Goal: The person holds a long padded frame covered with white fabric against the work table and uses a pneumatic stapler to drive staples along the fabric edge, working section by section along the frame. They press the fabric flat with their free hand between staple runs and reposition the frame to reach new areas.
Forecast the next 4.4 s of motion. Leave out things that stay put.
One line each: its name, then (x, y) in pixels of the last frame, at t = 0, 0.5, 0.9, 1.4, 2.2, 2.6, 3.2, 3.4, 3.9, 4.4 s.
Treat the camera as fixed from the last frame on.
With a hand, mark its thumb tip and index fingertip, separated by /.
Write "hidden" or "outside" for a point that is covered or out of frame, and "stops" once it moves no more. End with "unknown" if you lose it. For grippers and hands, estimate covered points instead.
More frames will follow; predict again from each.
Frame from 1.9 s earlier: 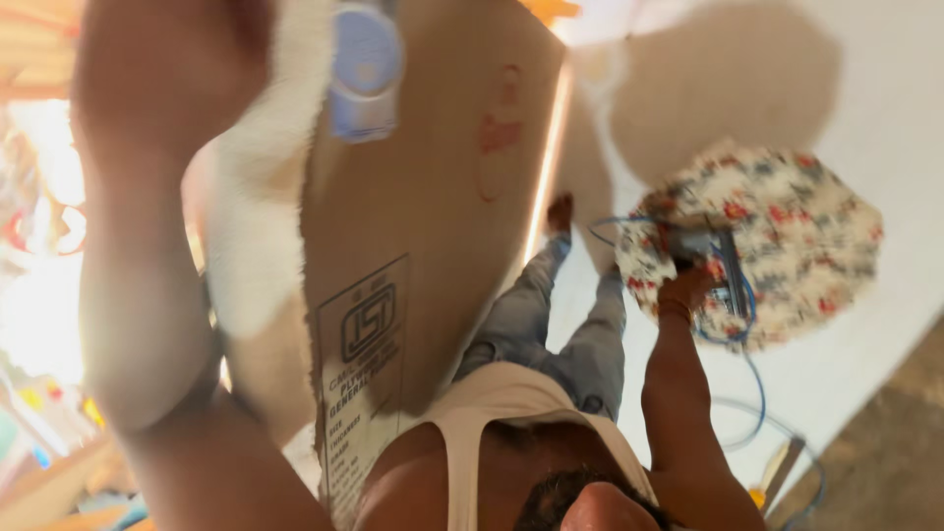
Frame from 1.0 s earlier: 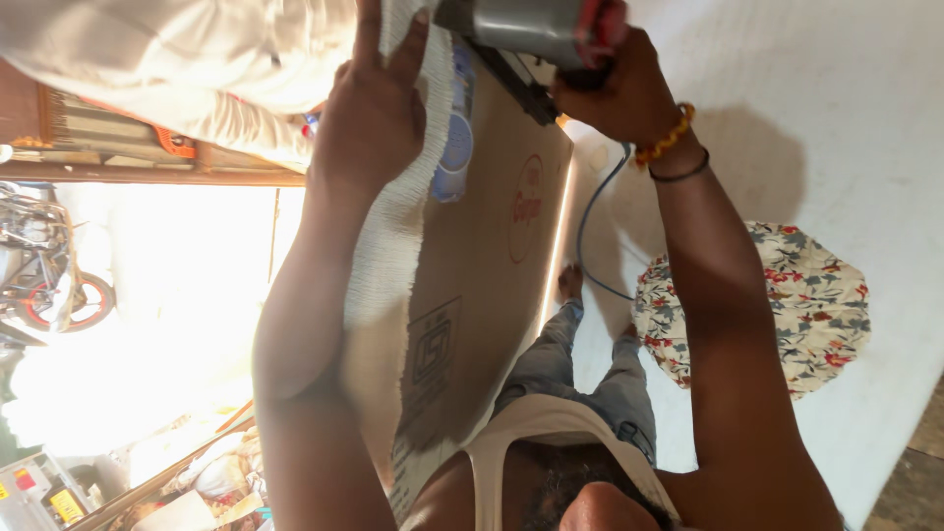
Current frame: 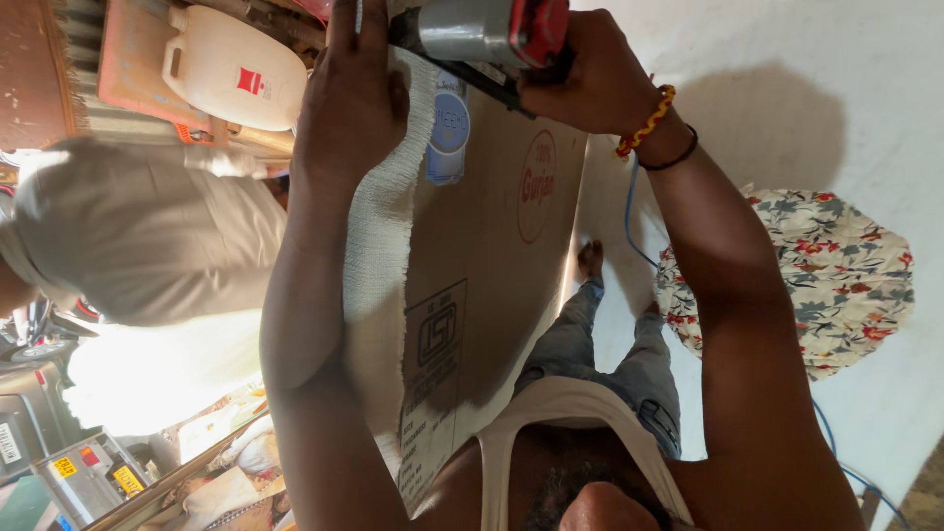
grey and red pneumatic stapler: (487, 38) (576, 39) (493, 19) (482, 13) (477, 16) (474, 18) (465, 27) (492, 23) (498, 51) (466, 40)
plywood panel padded with white fabric: (450, 251) (439, 256) (448, 268) (432, 231) (423, 254) (418, 248) (423, 259) (422, 274) (435, 268) (430, 277)
left hand: (393, 79)/outside (406, 64)/(401, 17) (461, 44)/outside (376, 84)/(427, 35) (294, 31)/outside (334, 18)/outside (400, 74)/outside (382, 97)/(383, 11) (375, 110)/(389, 40) (371, 111)/(388, 37)
right hand: (526, 88)/(545, 72) (552, 91)/(594, 37) (470, 32)/(455, 68) (437, 35)/(454, 87) (432, 42)/(453, 88) (435, 48)/(444, 92) (421, 62)/(433, 102) (461, 94)/(464, 69) (534, 108)/(552, 82) (504, 84)/(502, 35)

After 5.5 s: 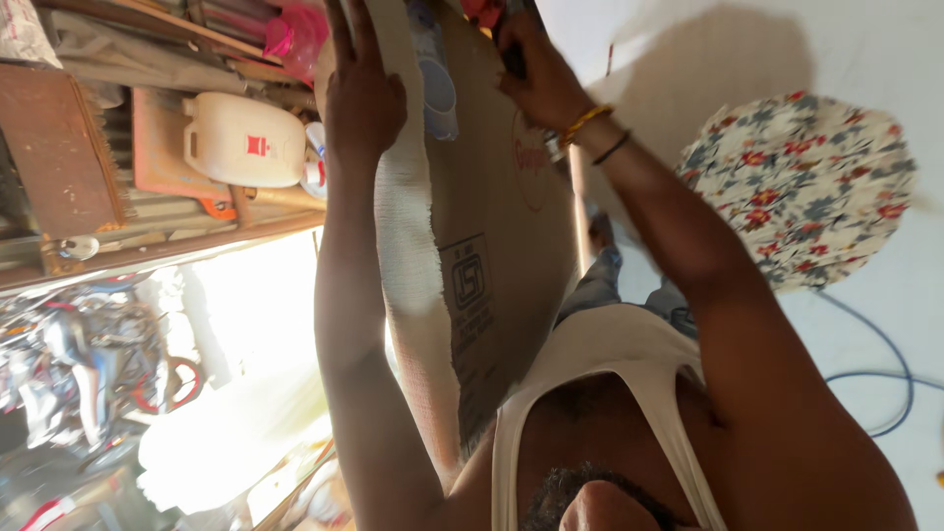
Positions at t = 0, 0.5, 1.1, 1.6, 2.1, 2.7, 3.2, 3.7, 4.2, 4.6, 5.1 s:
grey and red pneumatic stapler: (499, 22) (480, 41) (478, 33) (489, 38) (483, 44) (479, 45) (482, 44) (472, 47) (464, 55) stops
left hand: (387, 84)/outside (349, 11)/outside (384, 82)/(405, 28) (415, 104)/(382, 40) (374, 49)/outside (362, 61)/outside (405, 58)/(416, 5) (369, 26)/outside (404, 60)/outside (345, 24)/outside (392, 46)/outside
right hand: (493, 75)/(507, 38) (447, 56)/(453, 90) (458, 54)/(467, 88) (466, 63)/(474, 96) (462, 67)/(467, 102) (458, 72)/(464, 104) (460, 70)/(468, 106) (450, 71)/(455, 100) (444, 81)/(445, 113) (436, 82)/(440, 92) (447, 82)/(453, 60)

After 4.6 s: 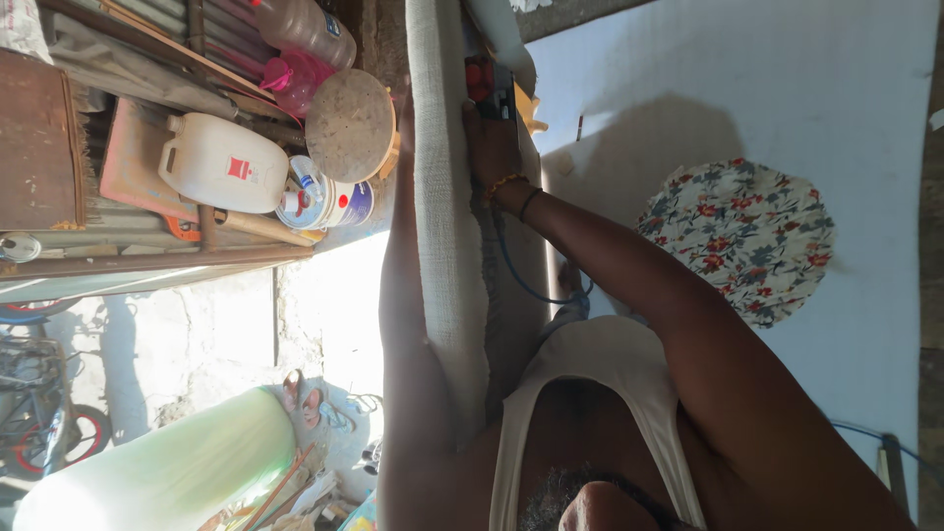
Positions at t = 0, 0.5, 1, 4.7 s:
grey and red pneumatic stapler: (488, 86) (491, 86) (497, 92) (529, 82)
plywood panel padded with white fabric: (468, 236) (470, 237) (474, 254) (495, 260)
left hand: (402, 40)/(454, 23) (438, 64)/(420, 8) (433, 120)/(435, 62) (372, 79)/(394, 56)
right hand: (468, 102)/(463, 116) (475, 105)/(476, 91) (477, 145)/(485, 136) (495, 90)/(509, 97)

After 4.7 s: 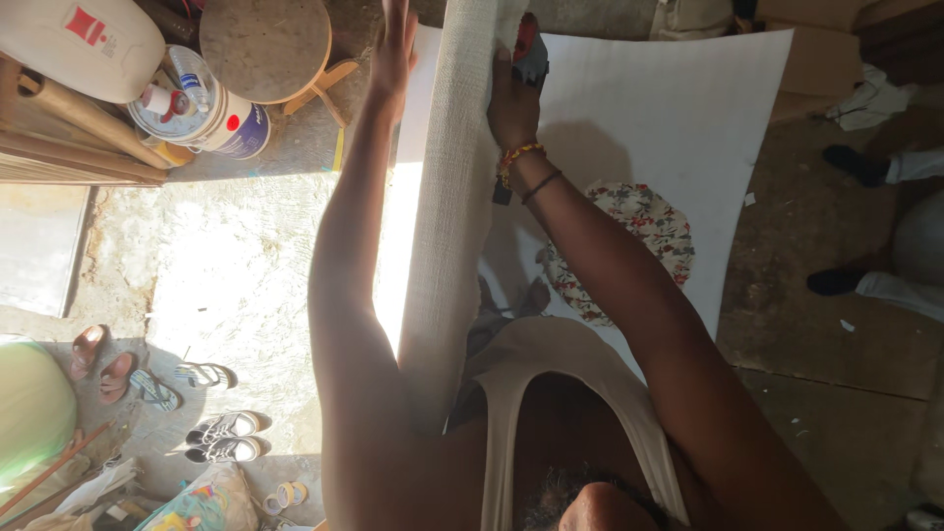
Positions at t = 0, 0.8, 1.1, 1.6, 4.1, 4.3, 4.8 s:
grey and red pneumatic stapler: (528, 52) (511, 57) (499, 53) (497, 60) (617, 70) (577, 65) (491, 49)
plywood panel padded with white fabric: (450, 221) (431, 231) (427, 214) (423, 233) hidden (462, 210) (463, 217)
left hand: outside (455, 67)/(440, 9) outside (458, 44)/outside unknown
right hand: (499, 44)/(498, 61) (491, 61)/(468, 87) (479, 58)/(462, 98) (475, 74)/(457, 102) (606, 117)/(630, 74) (578, 101)/(590, 76) (516, 91)/(514, 62)

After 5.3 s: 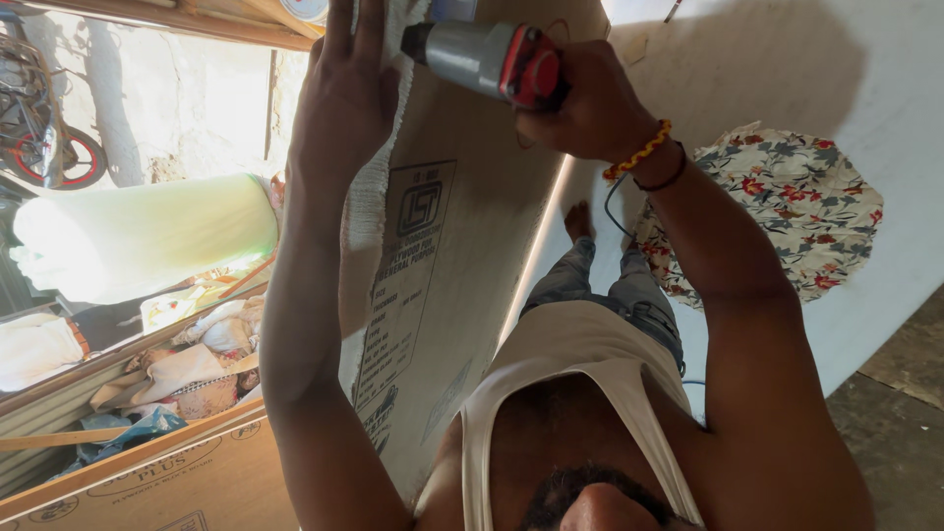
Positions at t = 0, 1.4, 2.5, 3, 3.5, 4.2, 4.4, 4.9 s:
grey and red pneumatic stapler: (487, 62) (527, 34) (544, 43) (531, 45) (524, 43) (515, 47) (508, 53) (541, 73)
plywood panel padded with white fabric: (428, 243) (465, 208) (437, 246) (436, 235) (434, 238) (436, 228) (431, 234) (443, 249)
left hand: (390, 80)/outside (442, 53)/(509, 45) (415, 95)/(420, 20) (416, 12)/outside (399, 24)/outside (419, 32)/outside (423, 56)/outside (416, 114)/(412, 30)
right hand: (524, 114)/(530, 91) (494, 39)/(480, 45) (507, 53)/(503, 67) (496, 68)/(490, 74) (491, 67)/(486, 88) (480, 74)/(476, 96) (472, 84)/(469, 101) (512, 137)/(528, 95)

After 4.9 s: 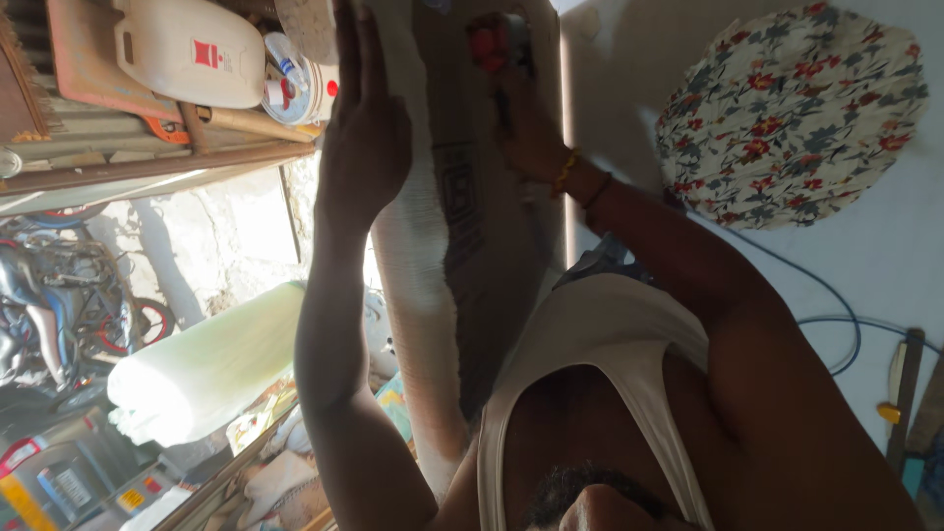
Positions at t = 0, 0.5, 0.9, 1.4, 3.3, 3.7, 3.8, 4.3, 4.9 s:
grey and red pneumatic stapler: (499, 47) (468, 54) (468, 92) (519, 48) (502, 23) (513, 23) (511, 30) (502, 52) (469, 88)
plywood panel padded with white fabric: (460, 229) (473, 250) (476, 253) (480, 261) (479, 227) (484, 222) (478, 234) (472, 259) (476, 279)
left hand: (391, 108)/(358, 22) (388, 121)/(343, 31) (398, 136)/(353, 37) (407, 123)/(365, 37) (365, 29)/outside unknown
right hand: (494, 119)/(494, 73) (508, 106)/(494, 52) (514, 129)/(502, 94) (518, 95)/(523, 38) (481, 48)/(480, 74) (490, 50)/(489, 77) (486, 59)/(485, 75) (493, 113)/(491, 99) (503, 122)/(493, 81)

